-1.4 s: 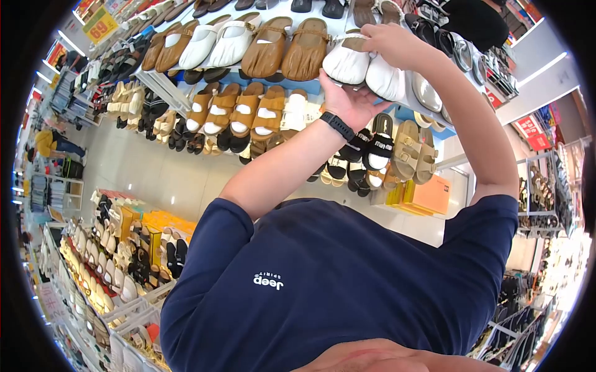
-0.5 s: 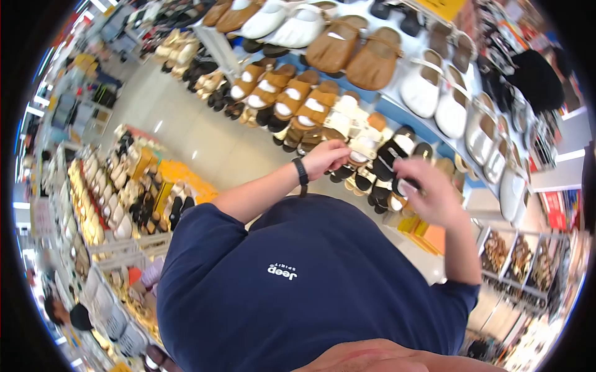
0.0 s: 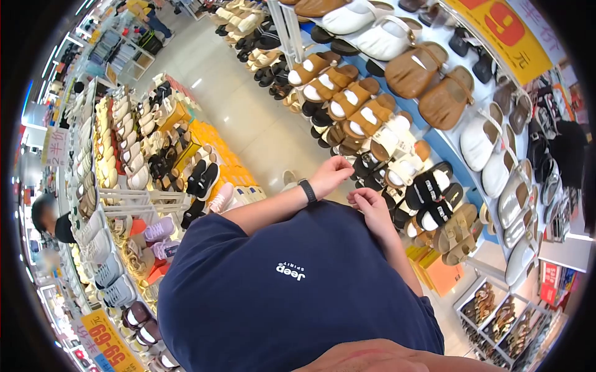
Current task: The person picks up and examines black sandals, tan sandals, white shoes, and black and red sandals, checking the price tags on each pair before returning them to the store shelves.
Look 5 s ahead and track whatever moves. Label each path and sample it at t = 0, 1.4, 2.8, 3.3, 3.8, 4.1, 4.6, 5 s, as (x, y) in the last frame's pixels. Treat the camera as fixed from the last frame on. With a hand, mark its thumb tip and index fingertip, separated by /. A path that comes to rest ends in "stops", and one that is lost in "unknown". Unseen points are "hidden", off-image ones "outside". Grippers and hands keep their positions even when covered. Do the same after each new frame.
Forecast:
pair of black sandals with tan crossed straps: hidden outside outside outside outside outside (192, 12) (196, 22)
left hand: (352, 170)/(351, 169) (186, 83)/(186, 84) (202, 11)/(203, 9) (205, 9)/(207, 8) (203, 13)/(204, 12) (203, 15)/(205, 14) unknown
right hand: (358, 195)/(353, 195) (205, 73)/(208, 75) outside outside outside outside (174, 11)/(177, 8) (178, 20)/(184, 15)

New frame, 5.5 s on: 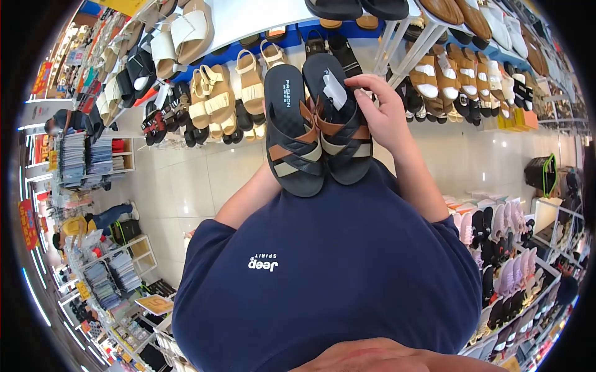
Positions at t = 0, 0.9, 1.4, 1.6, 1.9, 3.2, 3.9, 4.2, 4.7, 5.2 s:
pair of black sandals with tan crossed straps: (307, 124) (310, 134) (309, 137) (309, 137) (311, 137) (310, 140) (308, 143) (311, 146) (316, 149) (308, 146)
right hand: (359, 93)/(352, 83) (310, 90)/(307, 88) (310, 93)/(296, 94) (309, 97)/(299, 96) (312, 102)/(307, 88) (305, 109)/(300, 103) (304, 118)/(294, 100) unknown

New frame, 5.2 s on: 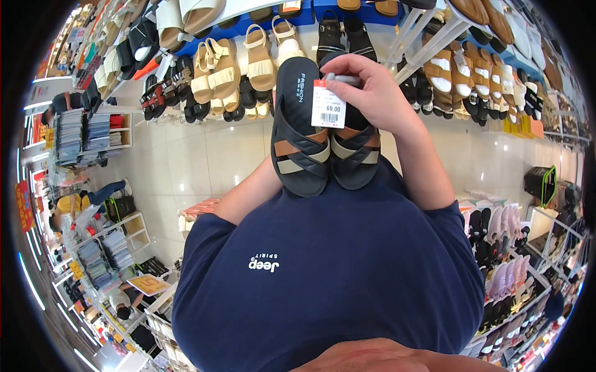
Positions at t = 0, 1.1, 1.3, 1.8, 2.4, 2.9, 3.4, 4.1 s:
pair of black sandals with tan crossed straps: (325, 126) (266, 108) (272, 99) (307, 71) (316, 78) (300, 81) (267, 105) outside
right hand: (333, 83)/(327, 72) (228, 96)/(250, 104) (248, 59)/(247, 61) (314, 54)/(300, 44) (338, 48)/(323, 40) (337, 56)/(312, 48) (217, 77)/(239, 74) outside

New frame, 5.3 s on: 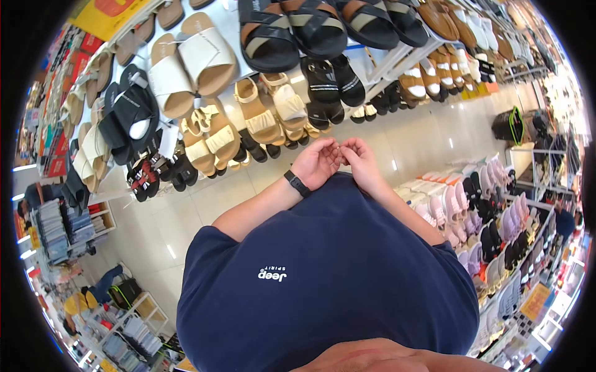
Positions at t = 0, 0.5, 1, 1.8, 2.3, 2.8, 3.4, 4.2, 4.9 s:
pair of black and red sandals: (142, 177) (142, 177) (142, 177) (142, 177) (142, 177) (142, 177) (138, 181) (133, 240) (171, 233)
left hand: (328, 140)/(332, 143) (353, 136)/(354, 136) (337, 171)/(335, 171) (196, 247)/(195, 246) (167, 278)/(165, 274) (140, 275)/(140, 274) (122, 244)/(123, 244) (101, 246)/(110, 238) (139, 272)/(148, 257)
right hand: (343, 148)/(342, 146) (371, 145)/(370, 144) (351, 157)/(349, 155) (220, 221)/(222, 220) (166, 241)/(168, 239) (130, 199)/(124, 185) (122, 197)/(129, 186) (113, 237)/(114, 238) (160, 228)/(152, 226)

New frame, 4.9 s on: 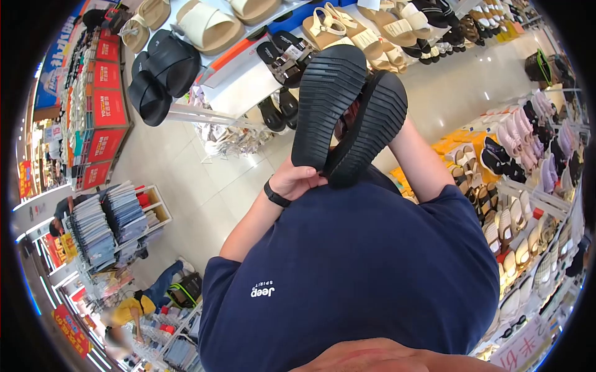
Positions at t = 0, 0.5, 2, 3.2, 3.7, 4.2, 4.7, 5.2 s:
pair of black and red sandals: (349, 113) (323, 104) (346, 103) (355, 100) (308, 127) (295, 144) stops
left hand: (312, 169)/(324, 143) (305, 156)/(322, 136) (330, 157)/(340, 136) (333, 161)/(342, 132) (254, 121)/(296, 93) (241, 139)/(279, 110) (234, 142)/(264, 113) (239, 144)/(271, 115)
right hand: (365, 83)/(348, 83) (339, 69)/(332, 75) (364, 69)/(357, 73) (376, 67)/(366, 69) (314, 165)/(333, 149) (326, 185)/(312, 173) (351, 116)/(346, 134) (337, 134)/(333, 133)

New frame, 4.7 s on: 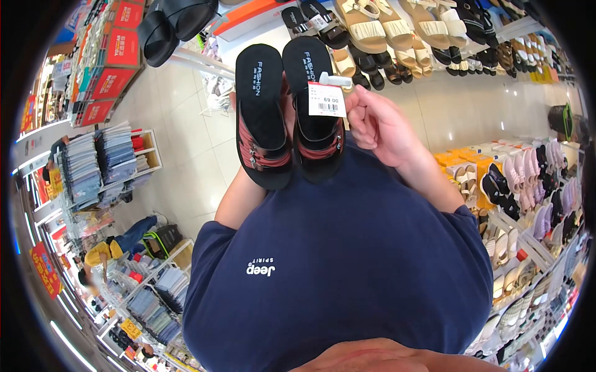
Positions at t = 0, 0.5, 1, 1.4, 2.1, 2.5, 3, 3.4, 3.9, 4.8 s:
pair of black and red sandals: (291, 112) (293, 115) (292, 117) (295, 117) (295, 118) (296, 120) (296, 122) (298, 126) (297, 131) (246, 64)
left hand: (229, 93)/(268, 71) (233, 97)/(276, 74) (231, 100)/(273, 76) (227, 102)/(273, 74) (247, 98)/(278, 75) (231, 104)/(276, 75) (290, 104)/(291, 90) (280, 117)/(295, 102) (273, 123)/(300, 111) (238, 112)/(259, 114)
right hand: (359, 91)/(350, 110) (339, 106)/(335, 105) (338, 110)/(333, 108) (336, 107)/(333, 108) (338, 110)/(339, 112) (333, 113)/(333, 115) (331, 125)/(335, 110) (311, 141)/(308, 112) (290, 136)/(301, 126) (240, 73)/(249, 64)

